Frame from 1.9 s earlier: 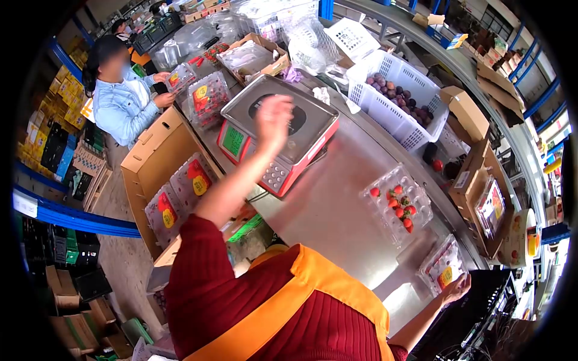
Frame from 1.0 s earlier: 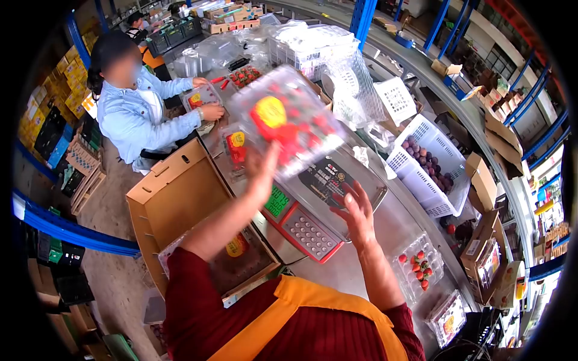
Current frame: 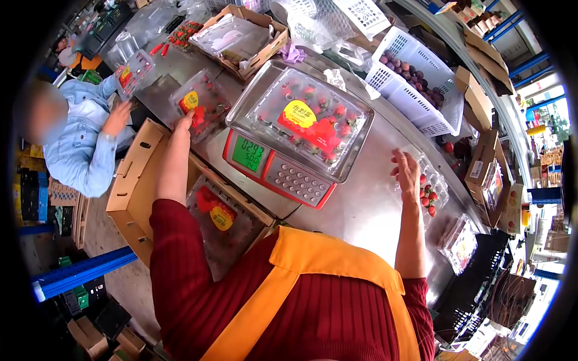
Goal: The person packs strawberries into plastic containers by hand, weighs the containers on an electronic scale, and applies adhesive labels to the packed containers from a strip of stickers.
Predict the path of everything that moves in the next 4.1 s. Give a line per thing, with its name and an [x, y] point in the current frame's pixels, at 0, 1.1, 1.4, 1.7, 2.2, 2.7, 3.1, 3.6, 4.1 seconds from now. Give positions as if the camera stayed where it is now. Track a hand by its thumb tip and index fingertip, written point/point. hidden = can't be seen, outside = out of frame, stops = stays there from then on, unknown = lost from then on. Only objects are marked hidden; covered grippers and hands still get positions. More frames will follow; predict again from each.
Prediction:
clear strawberry container with red and yellow sticker: [312, 118] [404, 204] [401, 248] [399, 255] [387, 247] [387, 247] [387, 247] hidden hidden
clear strawberry container with red and yellow sticker: [201, 104] [259, 113] [314, 119] [314, 121] [314, 121] [313, 111] [427, 177] [410, 263] [423, 260]
clear strawberry container with red and yellow sticker: [135, 73] [135, 73] [135, 73] [135, 73] [135, 73] [203, 100] [183, 89] [324, 120] [334, 134]
left hand: [193, 108]/[188, 114] [244, 132]/[243, 131] [309, 134]/[304, 135] [194, 157]/[190, 147] [172, 113]/[169, 111] [191, 101]/[188, 107] [174, 108]/[183, 101] [313, 128]/[310, 126] [142, 203]/[133, 183]
right hand: [398, 150]/[393, 155] [437, 231]/[438, 217] [425, 270]/[428, 259] [422, 271]/[421, 265] [395, 177]/[389, 176] [349, 117]/[356, 126] [460, 216]/[454, 204] [428, 284]/[430, 275] [451, 238]/[455, 232]

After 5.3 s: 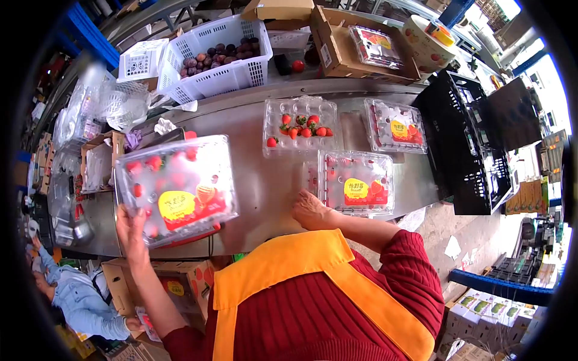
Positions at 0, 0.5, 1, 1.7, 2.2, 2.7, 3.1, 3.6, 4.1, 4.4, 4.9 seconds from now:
clear strawberry container with red and yellow sticker: [177, 190] [256, 207] stops
left hand: [140, 210]/[137, 209] [232, 220]/[219, 216] [238, 222]/[218, 220] [206, 233]/[199, 230] [115, 234]/[117, 228] [116, 210]/[117, 210] [125, 222]/[125, 223] [137, 255]/[144, 255] [135, 249]/[142, 249] [150, 252]/[135, 264] [157, 257]/[152, 258]
right hand: [302, 216]/[299, 213] [329, 197]/[329, 193] [318, 182]/[316, 178] [288, 197]/[286, 193] [262, 208]/[254, 197] [189, 212]/[188, 208] [195, 212]/[191, 211] [238, 225]/[241, 228] [240, 225]/[248, 228] [253, 221]/[258, 225] [285, 232]/[288, 237]

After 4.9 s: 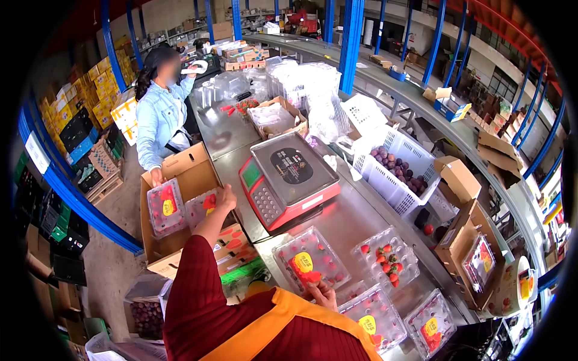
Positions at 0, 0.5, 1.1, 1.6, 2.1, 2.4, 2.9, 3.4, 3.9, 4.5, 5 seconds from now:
strip of white adhesive labels: [195, 68] [195, 68] [195, 68] [195, 68] [195, 68] [195, 68] [195, 68] [195, 68] [195, 68] [195, 68] [200, 125]
left hand: [231, 194]/[228, 189] [234, 195]/[233, 187] [237, 195]/[234, 189] [238, 195]/[231, 189] [238, 194]/[230, 187] [238, 194]/[231, 187] [235, 195]/[226, 185] [234, 195]/[226, 185] [234, 195]/[227, 185] [202, 129]/[191, 127] [208, 131]/[201, 130]
right hand: [311, 286]/[307, 290] [313, 277]/[309, 282] [298, 267]/[295, 271] [261, 237]/[260, 242] [258, 229]/[257, 234] [256, 232]/[256, 236] [255, 232]/[256, 236] [257, 235]/[257, 239] [258, 237]/[258, 240] [259, 239]/[259, 243] [266, 248]/[267, 253]

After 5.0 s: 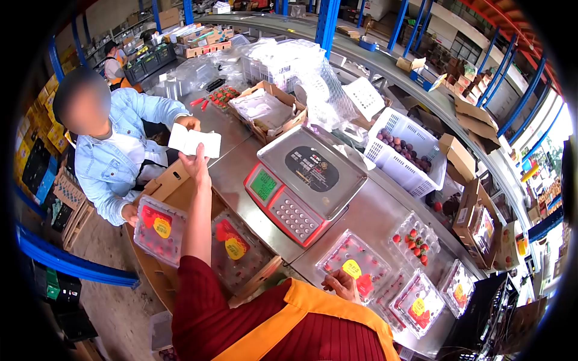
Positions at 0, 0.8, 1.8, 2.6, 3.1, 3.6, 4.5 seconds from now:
strip of white adhesive labels: [195, 142] [436, 303] [454, 300] [450, 309] [426, 314] [397, 305] [339, 290]
small white printed label: hidden hidden hidden hidden hidden [366, 285] [354, 256]
left hand: [202, 145]/[189, 144] [395, 300]/[398, 289] [398, 301]/[402, 274] [404, 296]/[402, 292] [377, 307]/[379, 301] [348, 299]/[359, 287] [315, 286]/[317, 285]
right hand: [329, 277]/[328, 280] [425, 279]/[417, 276] [443, 273]/[438, 270] [418, 299]/[425, 293] [395, 300]/[391, 299] [365, 295]/[373, 284] [360, 253]/[362, 253]

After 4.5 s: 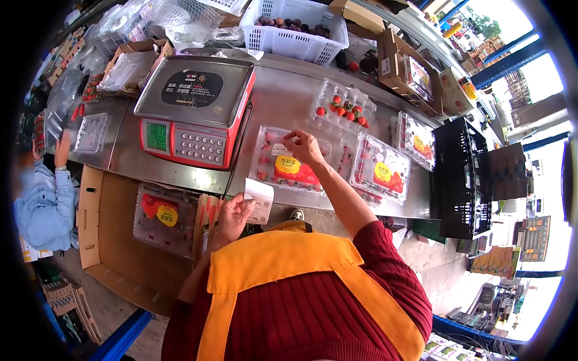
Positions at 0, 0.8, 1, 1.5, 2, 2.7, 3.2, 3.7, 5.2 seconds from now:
clear strawberry container with red and yellow sticker: [381, 168] [381, 168] [381, 168] [381, 168] [381, 168] [381, 168] [350, 152] [299, 157] [299, 157]
strip of white adhesive labels: [258, 201] [257, 200] [257, 199] [306, 192] [366, 192] [361, 195] [333, 190] [311, 189] [349, 194]
small white printed label: hidden hidden hidden hidden hidden [392, 160] [348, 142] [286, 141] [286, 141]
left hand: [252, 204]/[256, 202] [252, 201]/[256, 200] [252, 196]/[256, 194] [300, 171]/[302, 171] [353, 171]/[352, 173] [356, 181]/[355, 182] [315, 169]/[316, 169] [287, 167]/[290, 168] [337, 173]/[335, 176]
right hand: [285, 144]/[288, 143] [282, 145]/[292, 130] [296, 143]/[309, 128] [317, 193]/[319, 182] [381, 191]/[384, 188] [415, 163]/[425, 163] [382, 162]/[381, 166] [339, 168]/[339, 154] [365, 201]/[370, 197]

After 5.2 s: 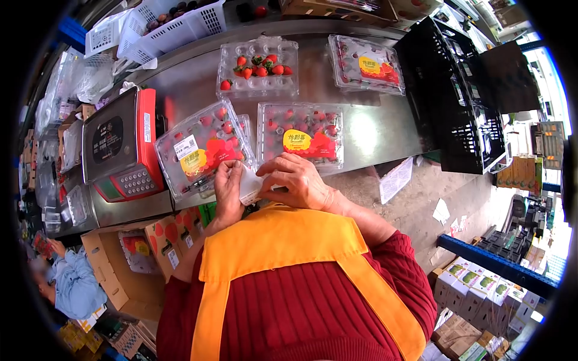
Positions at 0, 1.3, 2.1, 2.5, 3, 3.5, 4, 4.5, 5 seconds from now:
clear strawberry container with red and yellow sticker: [300, 135] [300, 135] [208, 122] [192, 139] stops
clear strawberry container with red and yellow sticker: [367, 65] [367, 65] [367, 65] [367, 65] [367, 65] [367, 65] [367, 65] [376, 76] [388, 127]
strip of white adhesive labels: [251, 186] [257, 185] [250, 219] [250, 168] [336, 143] [335, 124] [330, 128] [318, 119] [332, 125]
small white printed label: hidden [291, 120] [180, 115] [176, 128] stops
small white printed label: hidden hidden hidden hidden hidden [358, 76] [362, 50] [370, 59] [381, 117]
left hand: [235, 163]/[239, 164] [235, 165]/[238, 168] [240, 200]/[238, 198] [211, 119]/[216, 115] [320, 103]/[324, 100] [302, 97]/[307, 98] [310, 104]/[311, 105] [291, 89]/[291, 91] [312, 92]/[318, 97]
right hand: [267, 192]/[269, 186] [333, 109]/[354, 103] [240, 111]/[257, 95] [286, 132]/[274, 132] [344, 128]/[347, 111] [379, 77]/[376, 77] [371, 49]/[386, 40] [406, 86]/[409, 93] [407, 116]/[419, 102]

